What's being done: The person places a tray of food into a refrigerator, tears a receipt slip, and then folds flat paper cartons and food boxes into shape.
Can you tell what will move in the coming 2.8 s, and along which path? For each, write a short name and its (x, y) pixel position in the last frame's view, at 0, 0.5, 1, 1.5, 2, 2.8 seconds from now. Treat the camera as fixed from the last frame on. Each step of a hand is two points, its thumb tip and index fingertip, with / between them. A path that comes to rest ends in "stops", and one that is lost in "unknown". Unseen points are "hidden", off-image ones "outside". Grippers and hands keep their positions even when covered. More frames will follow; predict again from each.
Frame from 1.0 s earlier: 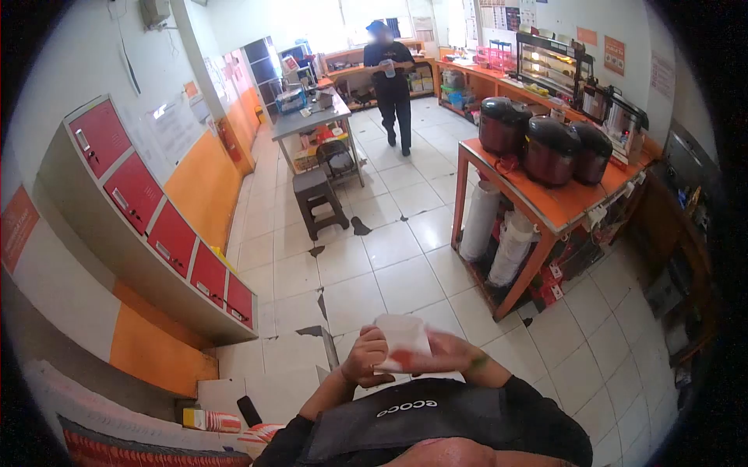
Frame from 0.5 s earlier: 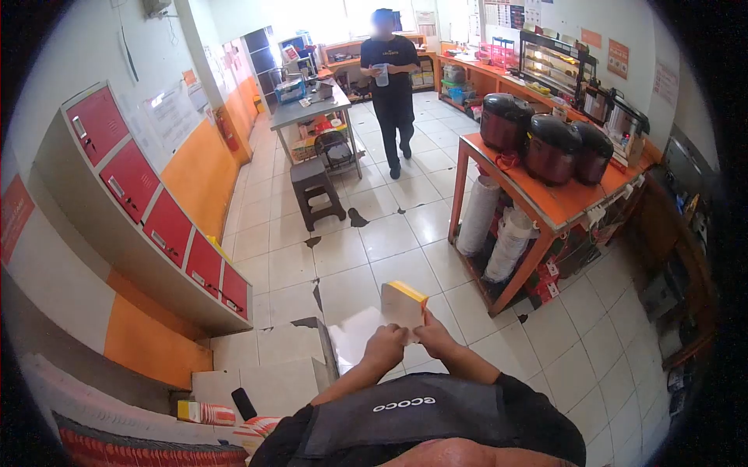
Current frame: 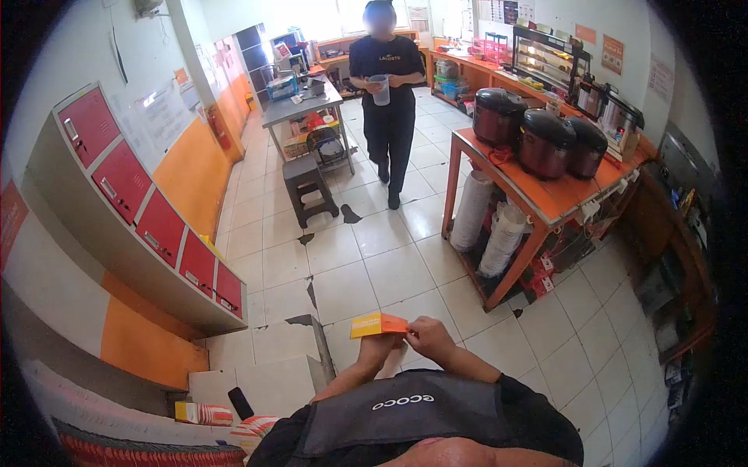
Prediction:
orange and yellow paper food box: (380, 334) (385, 331) (382, 309) (402, 314) (391, 319) (422, 288)
left hand: (401, 330)/(401, 328) (400, 335)/(404, 331) (382, 325)/(385, 319) (366, 337)/(379, 337) (391, 293)/(390, 291) (441, 305)/(439, 300)
right hand: (407, 333)/(411, 331) (402, 342)/(406, 337) (419, 312)/(414, 303) (431, 293)/(427, 279) (412, 308)/(409, 294) (449, 313)/(450, 308)

